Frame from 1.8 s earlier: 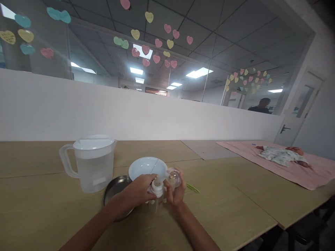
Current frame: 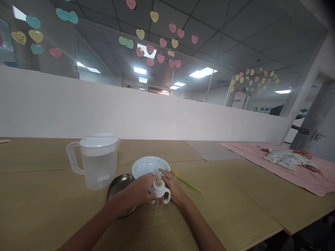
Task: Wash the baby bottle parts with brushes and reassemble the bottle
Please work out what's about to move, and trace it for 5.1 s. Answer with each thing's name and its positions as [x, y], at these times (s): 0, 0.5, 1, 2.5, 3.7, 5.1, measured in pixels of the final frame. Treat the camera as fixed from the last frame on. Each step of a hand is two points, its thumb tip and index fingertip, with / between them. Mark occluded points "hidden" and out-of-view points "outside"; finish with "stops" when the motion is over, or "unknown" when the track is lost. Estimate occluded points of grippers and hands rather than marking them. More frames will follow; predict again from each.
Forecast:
white screw collar ring: [159, 186] [159, 186] [159, 184] [160, 185] [160, 184] [163, 175]
translucent silicone nipple: [159, 181] [159, 182] [159, 180] [160, 179] [160, 179] [166, 169]
left hand: [157, 197]/[157, 190] [157, 197]/[157, 188] [158, 195]/[160, 170] [158, 202]/[164, 175] [157, 203]/[163, 170] [157, 208]/[159, 166]
right hand: [162, 186]/[156, 178] [168, 182]/[162, 178] [158, 188]/[160, 181] [166, 180]/[162, 175] [166, 184]/[165, 170] [165, 177]/[163, 170]

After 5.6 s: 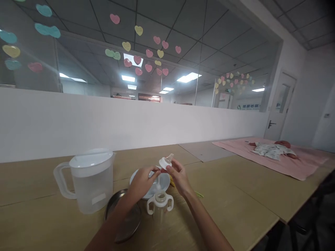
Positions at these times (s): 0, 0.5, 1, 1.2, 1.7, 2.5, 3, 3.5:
white screw collar ring: [165, 164] [173, 162] [165, 168] [162, 171] [163, 174] [148, 187] [145, 188] [145, 188]
translucent silicone nipple: [170, 158] [177, 158] [168, 166] [166, 169] [167, 172] [165, 182] hidden hidden
bottle straw with white weight: [158, 179] [154, 182] hidden hidden hidden hidden [152, 183] [152, 183]
left hand: [160, 171]/[162, 172] [153, 179]/[153, 182] [165, 175]/[164, 162] [165, 175]/[166, 165] [168, 178]/[169, 170] [148, 187]/[149, 183] [79, 156]/[78, 167] unknown
right hand: [167, 166]/[167, 160] [173, 163]/[173, 161] [164, 172]/[166, 165] [165, 171]/[166, 167] [169, 167]/[168, 169] [164, 182]/[162, 182] [171, 173]/[167, 176] [171, 172]/[167, 176]

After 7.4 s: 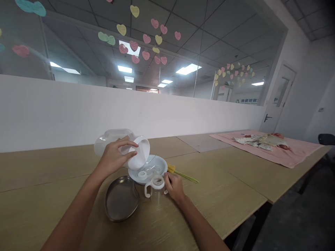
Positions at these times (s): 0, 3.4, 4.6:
plastic pitcher with white lid: [121, 148] [87, 173] [87, 173]
yellow sponge brush with green handle: [181, 174] [185, 170] [172, 162]
right hand: [165, 174]/[165, 184] [184, 177]/[182, 175] [172, 168]/[170, 174]

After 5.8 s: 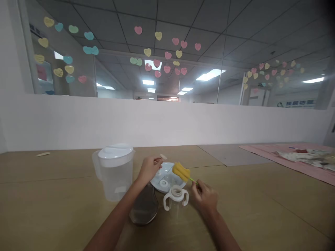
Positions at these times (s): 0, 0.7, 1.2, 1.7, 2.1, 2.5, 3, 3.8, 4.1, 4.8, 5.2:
clear dome bottle cap: [174, 179] [174, 179] [173, 175] [172, 164] [179, 167] [172, 163] [150, 189] [148, 187] stops
translucent silicone nipple: hidden hidden hidden hidden hidden hidden hidden hidden [173, 167] [174, 158] [160, 154]
bottle straw with white weight: [161, 160] [143, 201] stops
left hand: [163, 160]/[164, 161] [159, 176]/[155, 177] [174, 178]/[175, 173] [174, 171]/[173, 160] [186, 165]/[188, 166] [173, 169]/[176, 158] [153, 187]/[153, 182] [170, 180]/[170, 181] [173, 171]/[174, 172] [174, 157]/[174, 156] [156, 169]/[161, 156]
right hand: [194, 183]/[197, 191] [193, 181]/[196, 189] [194, 180]/[195, 187] [195, 182]/[195, 186] [196, 183]/[194, 180] [194, 183]/[191, 180] [197, 181]/[194, 180] stops

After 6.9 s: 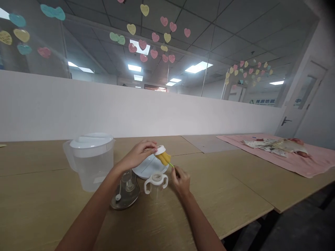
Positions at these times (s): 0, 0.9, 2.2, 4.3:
clear baby bottle with white handles: [156, 185] [156, 185] [153, 151] [145, 141]
white screw collar ring: [160, 150] [128, 178] [127, 187] [127, 187]
yellow sponge brush with green handle: [170, 163] [172, 163] [174, 151] [192, 168]
left hand: [157, 150]/[159, 151] [130, 180]/[129, 177] [155, 154]/[156, 141] [151, 141]/[145, 129]
right hand: [175, 169]/[172, 170] [175, 170]/[173, 170] [179, 162]/[177, 158] [197, 173]/[196, 177]

